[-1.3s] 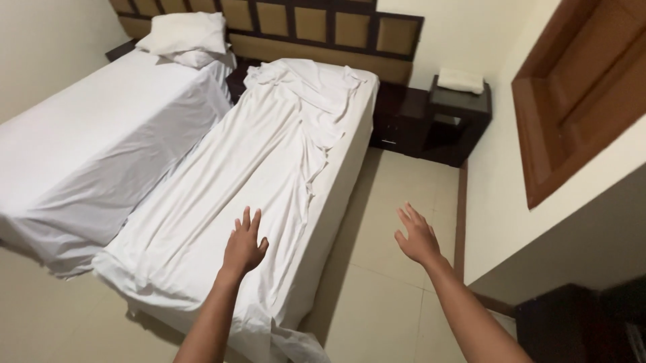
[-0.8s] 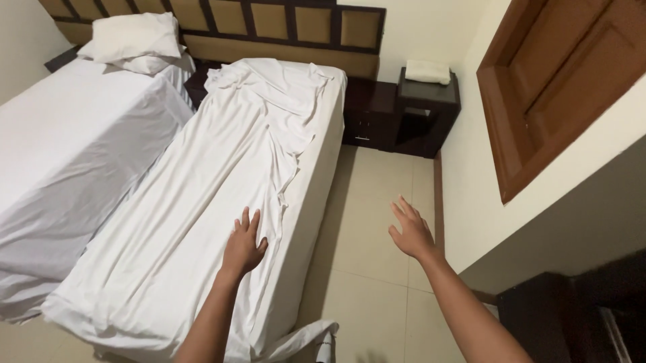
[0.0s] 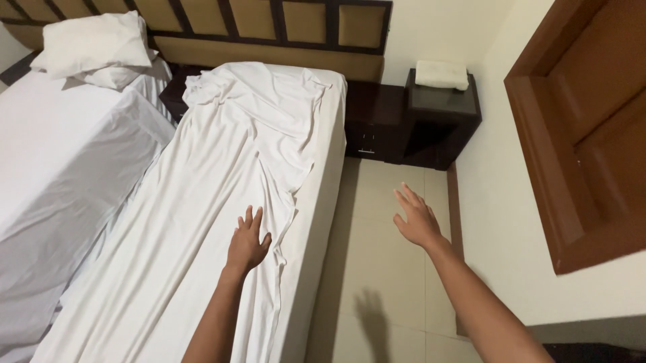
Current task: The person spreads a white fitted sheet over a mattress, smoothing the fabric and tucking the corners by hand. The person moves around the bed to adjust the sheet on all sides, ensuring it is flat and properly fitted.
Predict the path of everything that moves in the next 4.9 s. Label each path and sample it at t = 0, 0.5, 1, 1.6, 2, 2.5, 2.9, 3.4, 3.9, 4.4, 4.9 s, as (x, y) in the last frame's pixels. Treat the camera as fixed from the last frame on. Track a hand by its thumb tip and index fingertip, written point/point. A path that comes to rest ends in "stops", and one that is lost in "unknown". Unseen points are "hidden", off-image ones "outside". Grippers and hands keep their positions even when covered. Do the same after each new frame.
left hand: (268, 236)/(259, 208) (297, 180)/(285, 156) (312, 150)/(299, 131) (304, 115)/(293, 100) (295, 92)/(285, 79) (292, 81)/(278, 71) (297, 81)/(282, 75) (296, 91)/(284, 90) (292, 103)/(281, 102) (288, 97)/(275, 97) (285, 97)/(279, 96)
right hand: (395, 216)/(395, 190) (408, 158)/(406, 137) (409, 121)/(405, 103) (388, 86)/(385, 71) (368, 64)/(364, 52) (350, 51)/(343, 42) (342, 50)/(332, 44) (328, 62)/(320, 58) (301, 78)/(296, 76) (290, 87)/(284, 80) (291, 85)/(285, 79)

